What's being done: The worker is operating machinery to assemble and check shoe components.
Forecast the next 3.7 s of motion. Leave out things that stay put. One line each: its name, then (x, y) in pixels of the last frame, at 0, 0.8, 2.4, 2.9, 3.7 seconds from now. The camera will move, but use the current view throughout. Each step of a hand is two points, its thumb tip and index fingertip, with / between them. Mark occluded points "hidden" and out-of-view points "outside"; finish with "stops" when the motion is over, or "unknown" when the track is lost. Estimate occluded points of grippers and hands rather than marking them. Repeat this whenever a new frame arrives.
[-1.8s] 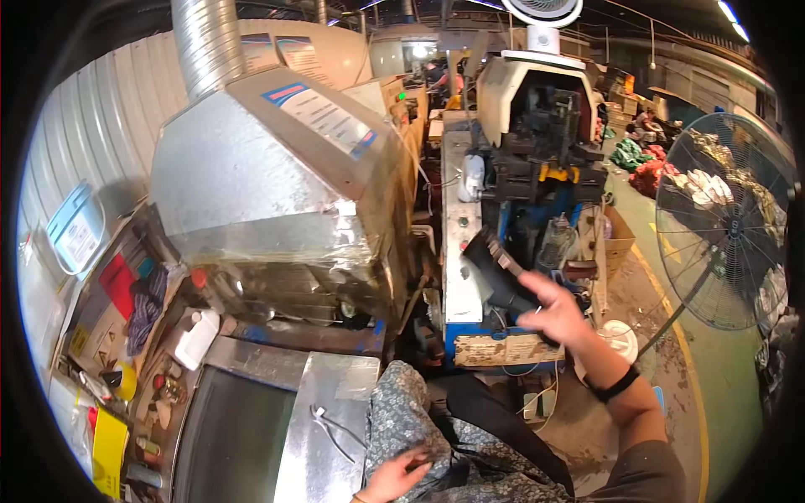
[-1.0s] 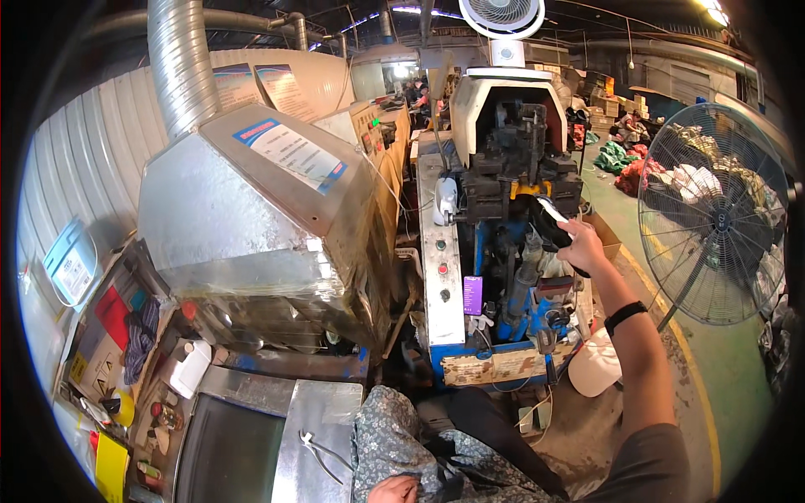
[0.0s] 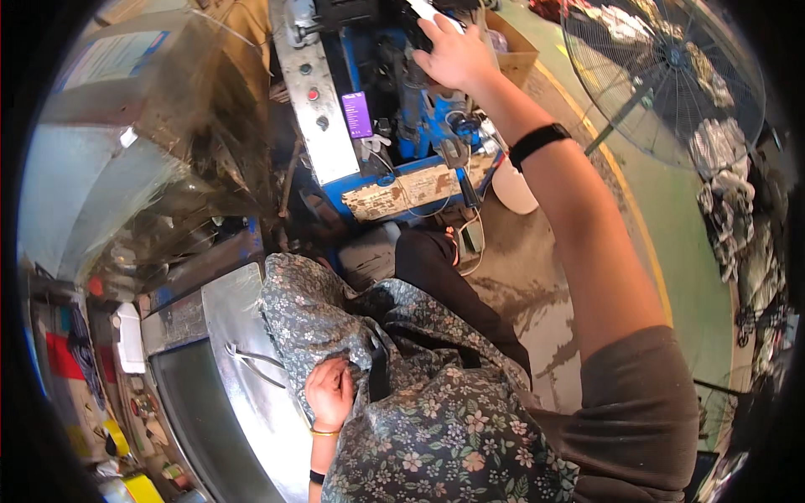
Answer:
left hand: (347, 373)/(346, 368) (351, 368)/(350, 362) outside outside outside
right hand: (418, 54)/(424, 23) (408, 8)/outside (91, 263)/(69, 255) (89, 290)/(67, 281) (127, 305)/(103, 299)

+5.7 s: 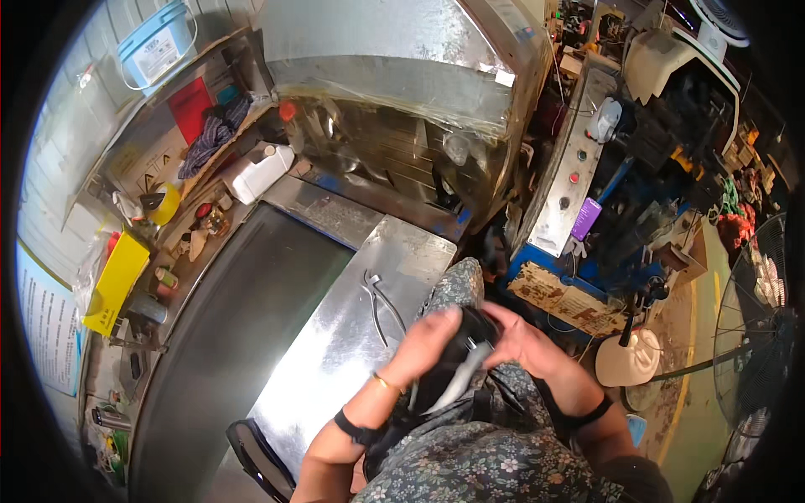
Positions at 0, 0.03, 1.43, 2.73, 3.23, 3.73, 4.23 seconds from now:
black shoe on a last: (455, 361) (459, 370) (425, 199) stops
black shoe on a last: (260, 460) (260, 460) (483, 361) (446, 338) (439, 338) (418, 345) (432, 352)
left hand: (457, 317)/(459, 325) (462, 331)/(462, 332) (422, 368)/(416, 324) (446, 318)/(444, 307) (408, 331)/(419, 336) (410, 354)/(397, 344) (419, 278)/(437, 293)
right hand: (505, 334)/(482, 314) (497, 347)/(479, 321) (449, 326)/(451, 293) (463, 346)/(471, 335) (452, 346)/(459, 322) (431, 351)/(442, 322) (456, 279)/(452, 288)

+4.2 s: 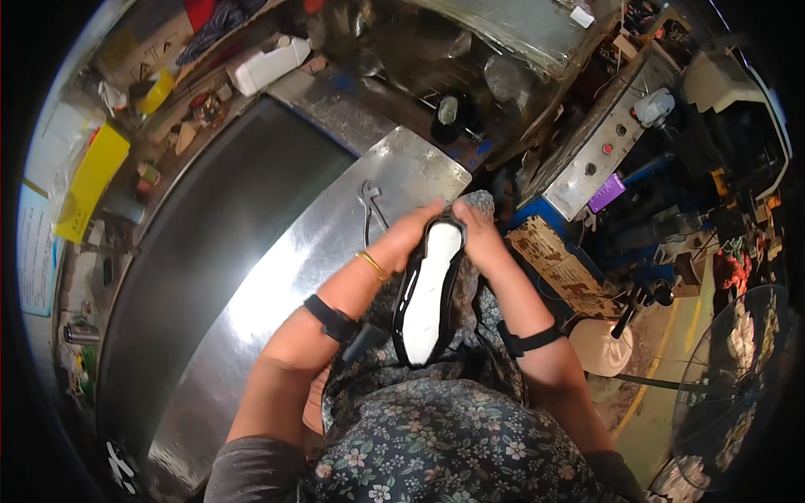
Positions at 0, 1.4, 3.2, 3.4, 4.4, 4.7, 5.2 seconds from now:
black shoe on a last: (428, 292) (728, 217) hidden hidden hidden hidden hidden
black shoe on a last: hidden hidden (299, 282) (309, 275) (465, 282) (477, 294) (452, 289)
left hand: (421, 198)/(438, 219) (413, 290)/(413, 299) (262, 271)/(238, 271) (304, 237)/(268, 228) (453, 207)/(471, 222) (488, 227)/(504, 245) (449, 249)/(444, 223)
right hand: (463, 208)/(456, 217) (697, 249)/(718, 225) (590, 222)/(589, 221) (533, 257)/(532, 253) (474, 257)/(467, 231) (494, 275)/(484, 250) (488, 272)/(477, 290)

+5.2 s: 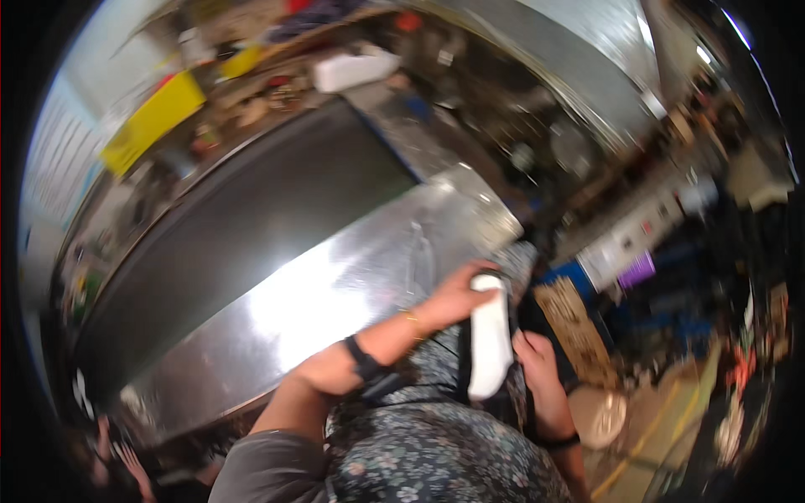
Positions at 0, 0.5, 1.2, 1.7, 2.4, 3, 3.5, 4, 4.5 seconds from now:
black shoe on a last: hidden hidden (719, 337) (719, 337) (719, 337) (725, 318) (459, 322) (506, 305) (494, 136)
black shoe on a last: (488, 334) (479, 350) (462, 323) (464, 327) (437, 290) (375, 263) (375, 263) (377, 252) (398, 272)
left hand: (500, 297)/(501, 273) (499, 308)/(499, 289) (463, 289)/(448, 294) (446, 249)/(463, 272) (439, 318)/(399, 273) (442, 334)/(445, 320) (452, 262)/(460, 291) (389, 284)/(382, 264) (393, 259)/(386, 250)
right hand: (524, 328)/(509, 342) (497, 328)/(505, 325) (480, 313)/(502, 292) (516, 279)/(501, 289) (550, 259)/(539, 252) (700, 339)/(724, 323) (523, 330)/(528, 285) (560, 321)/(536, 303) (438, 283)/(446, 250)

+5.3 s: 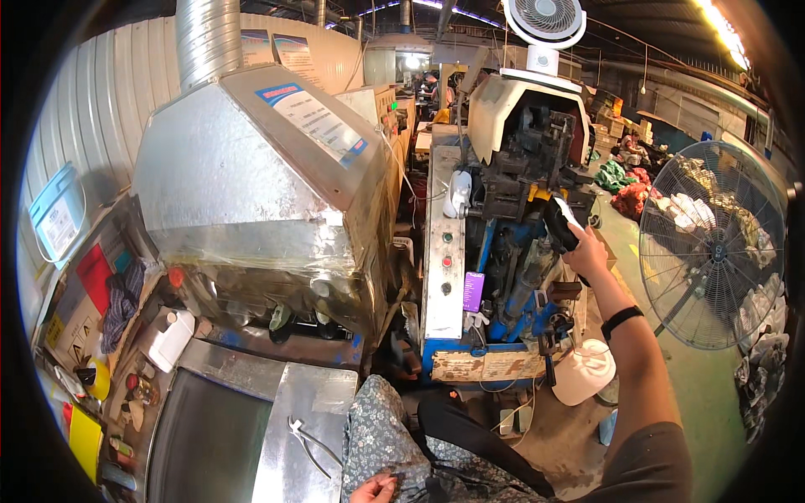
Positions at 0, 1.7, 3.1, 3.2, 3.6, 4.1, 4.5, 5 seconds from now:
black shoe on a last: (565, 226) hidden hidden hidden hidden hidden (551, 266) (551, 266)
black shoe on a last: hidden hidden outside outside (388, 480) (393, 460) (403, 468) (406, 464)
left hand: (390, 483)/(395, 479) outside outside outside (353, 432)/(370, 428) (372, 433)/(361, 419) (378, 436)/(373, 424) (386, 431)/(375, 419)

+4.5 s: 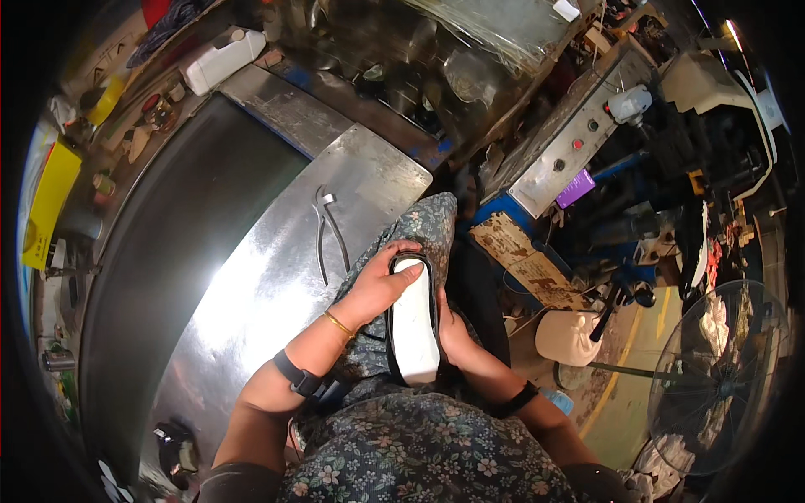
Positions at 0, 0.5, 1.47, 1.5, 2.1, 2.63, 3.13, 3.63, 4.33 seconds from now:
black shoe on a last: (693, 251) (693, 251) (693, 251) (693, 251) (693, 251) (690, 240) (439, 267) (385, 286) (397, 105)
black shoe on a last: (413, 319) (419, 316) (399, 312) (399, 312) (394, 299) (272, 260) (272, 260) (270, 257) (453, 234)
left hand: (419, 269)/(421, 250) (423, 265)/(420, 243) (364, 230)/(373, 282) (368, 219)/(379, 271) (387, 335)/(396, 308) (319, 340)/(320, 317) (388, 241)/(406, 231) (285, 309)/(271, 289) (388, 268)/(388, 246)
right hand: (441, 291)/(415, 303) (432, 309)/(437, 284) (437, 236)/(418, 245) (443, 217)/(418, 233) (416, 192)/(390, 209) (673, 239)/(692, 230) (476, 324)/(522, 249) (447, 279)/(432, 273) (467, 292)/(479, 229)

